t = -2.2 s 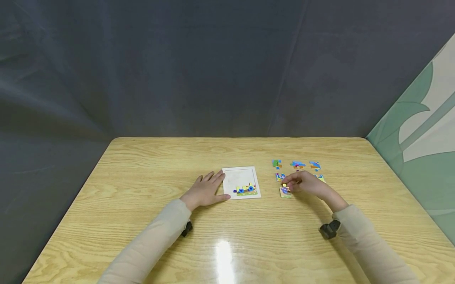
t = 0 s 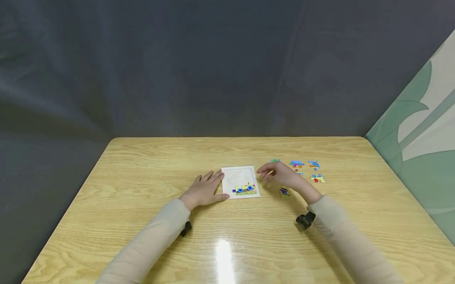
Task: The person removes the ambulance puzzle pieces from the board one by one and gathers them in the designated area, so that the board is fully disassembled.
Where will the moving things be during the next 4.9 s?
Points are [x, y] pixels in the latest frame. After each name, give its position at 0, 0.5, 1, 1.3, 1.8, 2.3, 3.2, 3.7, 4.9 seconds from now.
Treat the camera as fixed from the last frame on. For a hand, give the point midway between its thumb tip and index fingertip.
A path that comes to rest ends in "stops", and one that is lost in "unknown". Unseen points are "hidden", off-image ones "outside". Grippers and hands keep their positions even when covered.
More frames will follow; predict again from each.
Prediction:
jigsaw edge piece with blue wheel and dark blue tab: [240, 189] [240, 189] [240, 189] [240, 190] [240, 190] [240, 190] [241, 190] [248, 184] [276, 181]
right hand: [267, 177] [253, 186] [249, 189] [248, 190] [248, 190] [248, 190] [249, 187] [257, 182] [284, 177]

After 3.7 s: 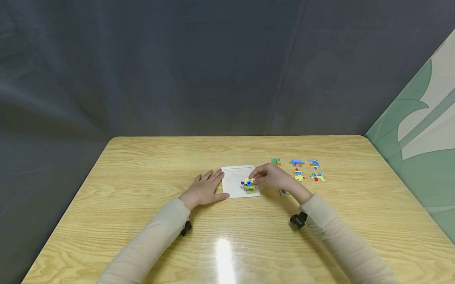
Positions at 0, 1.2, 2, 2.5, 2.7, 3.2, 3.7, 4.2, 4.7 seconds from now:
jigsaw edge piece with blue wheel and dark blue tab: [248, 183] [276, 181] [294, 183] [301, 186] [302, 188] [303, 191] stops
right hand: [257, 181] [284, 176] [302, 177] [309, 181] [310, 183] [310, 186] [310, 186] [312, 186] [311, 179]

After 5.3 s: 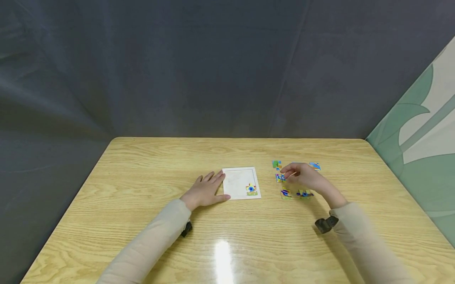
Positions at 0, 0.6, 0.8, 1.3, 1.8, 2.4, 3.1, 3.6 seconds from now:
right hand: [289, 176] [269, 181] [264, 184] [258, 188] [256, 191] [256, 189] [258, 187] unknown

